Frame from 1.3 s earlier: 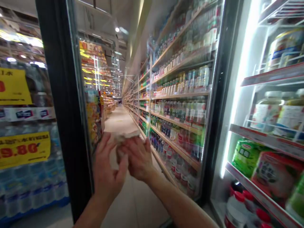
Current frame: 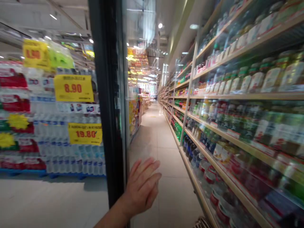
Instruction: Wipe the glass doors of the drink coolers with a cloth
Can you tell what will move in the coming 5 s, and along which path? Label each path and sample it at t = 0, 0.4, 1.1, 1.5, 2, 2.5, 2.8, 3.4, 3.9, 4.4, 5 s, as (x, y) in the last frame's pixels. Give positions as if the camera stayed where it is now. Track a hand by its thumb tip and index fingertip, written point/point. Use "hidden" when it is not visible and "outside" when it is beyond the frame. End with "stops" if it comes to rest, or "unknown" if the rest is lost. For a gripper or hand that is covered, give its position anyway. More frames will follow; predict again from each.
patterned beige cloth: hidden hidden (260, 163) (209, 158) (226, 185) (272, 178) (208, 174) (189, 183) (214, 180) (303, 198) outside
black-framed glass cooler door: (204, 101) (225, 118) (241, 123) (240, 108) (218, 120) (220, 115) (229, 112) (222, 114) (217, 116) (215, 114) (212, 113)
left hand: (151, 182)/(160, 177) (155, 176)/(162, 170) (142, 214)/(142, 200) (162, 189)/(164, 175) (163, 192)/(167, 186) (163, 179)/(167, 170) (153, 174)/(152, 162) unknown

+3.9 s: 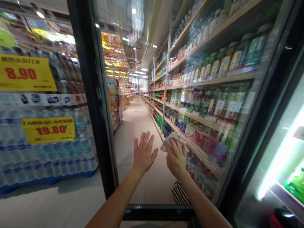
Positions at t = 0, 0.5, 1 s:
patterned beige cloth: (172, 141) (215, 136) (217, 134)
right hand: (171, 152)/(168, 142) (199, 145)/(204, 135) (205, 144)/(209, 133)

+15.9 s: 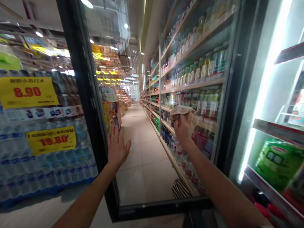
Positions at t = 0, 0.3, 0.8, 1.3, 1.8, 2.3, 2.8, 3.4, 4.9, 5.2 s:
patterned beige cloth: (182, 113) (170, 119) (177, 122) (183, 124) (188, 125) (154, 152) (153, 148) (192, 127) (178, 119) (173, 123)
black-framed glass cooler door: (159, 98) (158, 100) (158, 106) (160, 98) (158, 97) (156, 90) (156, 90) (150, 91) (154, 88) (152, 89)
left hand: (130, 141)/(123, 128) (134, 147)/(125, 130) (132, 152)/(124, 135) (129, 149)/(122, 134) (140, 147)/(134, 134) (145, 150)/(148, 141) (144, 156)/(147, 149) (131, 164)/(137, 153) (124, 136)/(120, 123) (124, 137)/(119, 123)
right hand: (175, 120)/(175, 117) (171, 125)/(166, 122) unknown

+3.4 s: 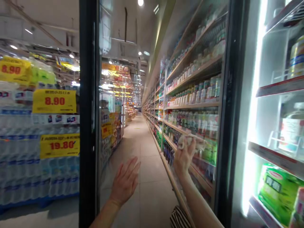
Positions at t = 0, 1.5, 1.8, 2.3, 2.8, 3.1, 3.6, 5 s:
patterned beige cloth: (190, 143) (179, 135) (174, 137) (161, 150) (161, 157) (169, 153) (163, 161) (190, 150)
black-framed glass cooler door: (157, 111) (160, 108) (159, 109) (159, 111) (161, 112) (160, 109) (158, 118) (164, 110)
left hand: (134, 173)/(141, 163) (131, 146)/(130, 133) (131, 146)/(130, 133) (131, 146)/(130, 134) (126, 157)/(127, 144) (126, 160)/(126, 148) (126, 172)/(125, 161) (119, 185)/(123, 170)
right hand: (176, 151)/(178, 139) (170, 144)/(171, 132) (174, 142)/(176, 130) (160, 160)/(159, 147) (159, 167)/(158, 154) (166, 162)/(168, 150) (161, 172)/(160, 159) (177, 157)/(180, 146)

